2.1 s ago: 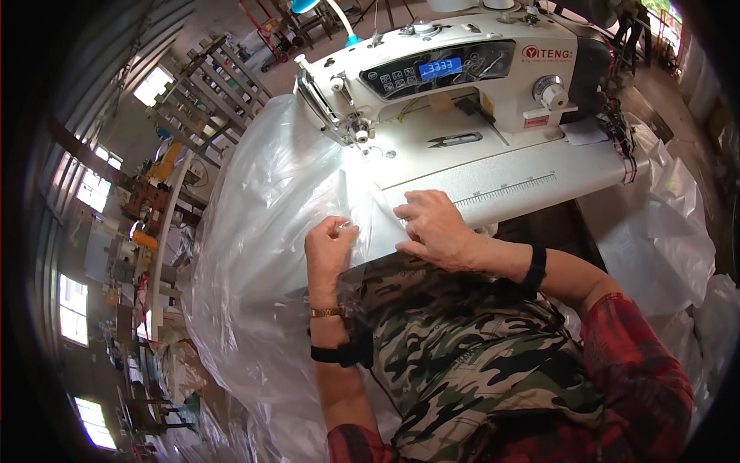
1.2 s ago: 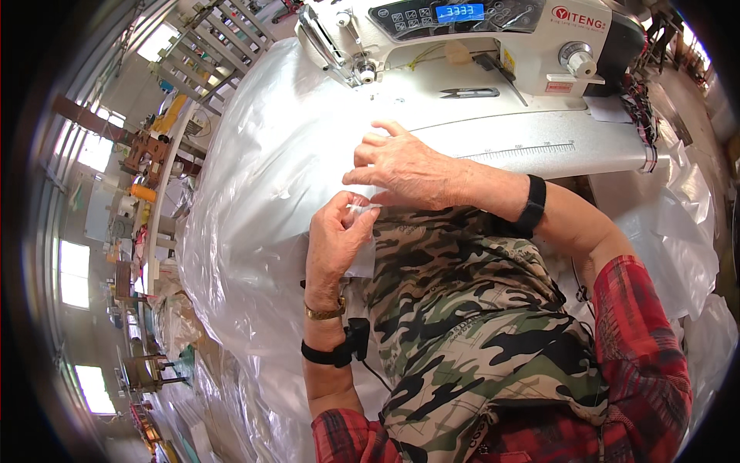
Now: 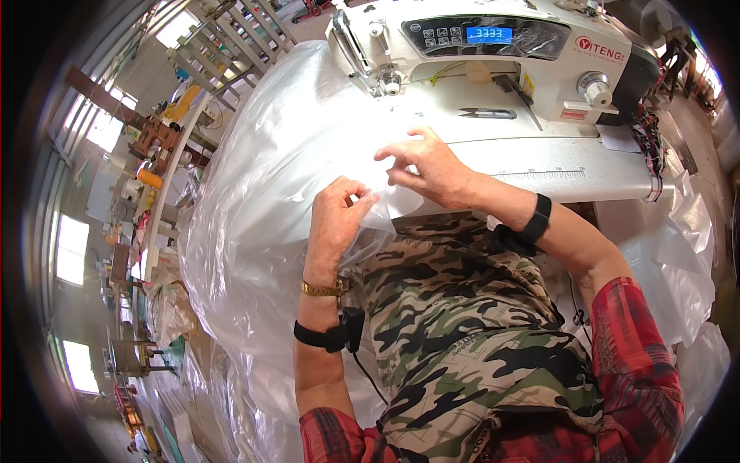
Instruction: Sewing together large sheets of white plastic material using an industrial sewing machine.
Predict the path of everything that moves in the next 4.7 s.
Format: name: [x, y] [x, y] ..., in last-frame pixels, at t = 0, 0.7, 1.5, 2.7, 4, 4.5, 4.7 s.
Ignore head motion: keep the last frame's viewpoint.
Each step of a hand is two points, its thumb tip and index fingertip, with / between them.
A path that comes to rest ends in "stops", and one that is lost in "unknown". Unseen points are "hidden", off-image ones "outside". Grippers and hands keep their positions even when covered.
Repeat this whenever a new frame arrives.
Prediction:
large translucent white plastic sheet: [264, 194] [262, 198] [265, 192] [280, 191] stops
left hand: [376, 198]/[368, 196] [371, 190]/[362, 192] [373, 187]/[365, 186] [411, 205]/[398, 196] [410, 212]/[418, 199] [413, 220]/[417, 208] [412, 223]/[416, 211]
right hand: [389, 181]/[387, 170] [390, 228]/[371, 188] [399, 189]/[405, 183] [420, 185]/[423, 176] [428, 205]/[439, 204] [423, 214]/[425, 203] [428, 218]/[427, 206]

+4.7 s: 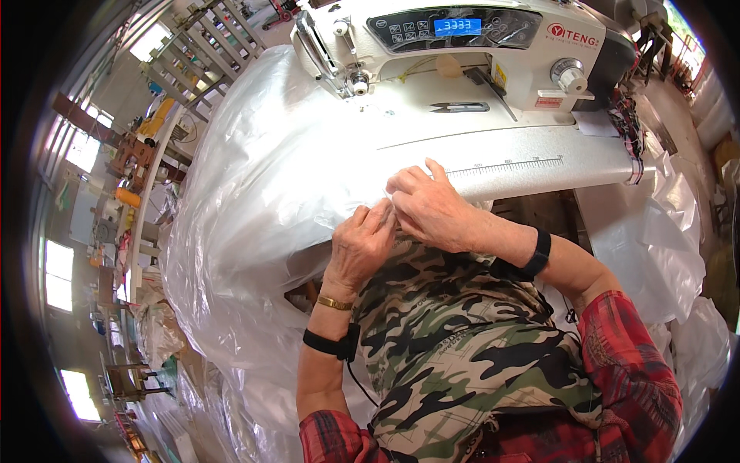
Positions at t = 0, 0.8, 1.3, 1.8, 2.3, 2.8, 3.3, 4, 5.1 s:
large translucent white plastic sheet: [250, 200] [254, 203] [251, 203] [250, 202] [252, 198] [246, 189] [244, 183] stops
left hand: [389, 223]/[391, 210] [384, 213]/[389, 202] [372, 217]/[378, 204] [370, 221]/[375, 209] [364, 219]/[371, 213] [357, 169]/[358, 169] [357, 141]/[352, 139] [359, 133]/[353, 138] [352, 142]/[353, 140]
right hand: [404, 217]/[403, 205] [418, 205]/[400, 195] [388, 175]/[376, 166] [381, 171]/[373, 162] [375, 178]/[372, 163] [374, 167]/[369, 151] [365, 137]/[369, 133] [369, 129]/[378, 132] [378, 136]/[380, 136]

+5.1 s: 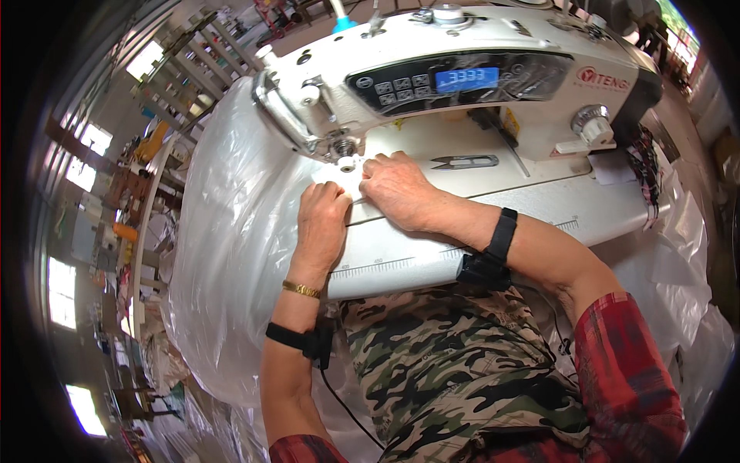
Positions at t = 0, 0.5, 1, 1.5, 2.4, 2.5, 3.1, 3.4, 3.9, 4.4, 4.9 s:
large translucent white plastic sheet: [235, 231] [238, 228] [233, 230] [234, 232] [211, 294] [209, 304] [212, 381] stops
left hand: [345, 204]/[345, 201] [342, 194]/[340, 197] [342, 189]/[342, 189] [344, 188]/[344, 185] [347, 190]/[347, 187] [347, 190]/[347, 188] [420, 279]/[416, 275] [429, 327]/[426, 327] [430, 330]/[427, 330] stops
right hand: [373, 194]/[376, 192] [379, 192]/[378, 189] [381, 191]/[377, 187] [381, 189]/[377, 186] [384, 190]/[378, 184] [385, 191]/[377, 183] [394, 152]/[390, 149] [397, 146]/[394, 144] [398, 144]/[395, 143] [393, 149]/[391, 142] [394, 151]/[390, 147]

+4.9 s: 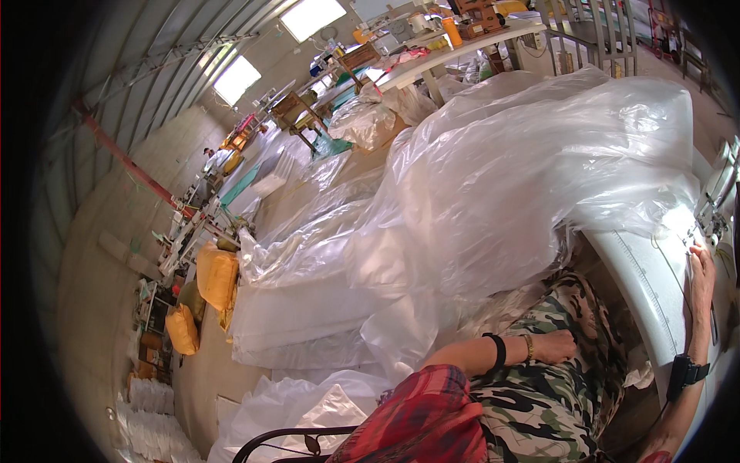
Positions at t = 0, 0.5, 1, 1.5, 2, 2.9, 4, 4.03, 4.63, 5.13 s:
left hand: [563, 360]/[559, 358] [564, 358]/[559, 356] [561, 357]/[559, 354] [561, 357]/[560, 355] [565, 362]/[565, 362] [574, 344]/[595, 304] [535, 310]/[529, 308] [538, 304]/[533, 303] [515, 290]/[511, 283] [577, 341]/[595, 301]

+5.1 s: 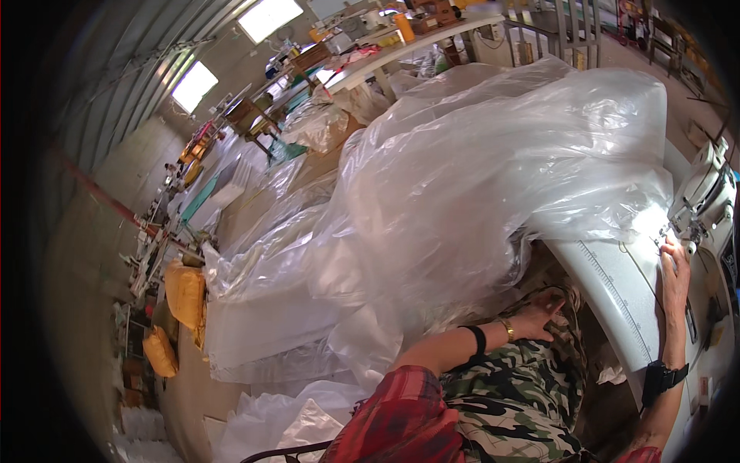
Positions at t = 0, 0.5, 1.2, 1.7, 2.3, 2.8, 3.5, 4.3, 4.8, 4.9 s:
left hand: [548, 338]/[563, 298] [549, 343]/[572, 312] stops

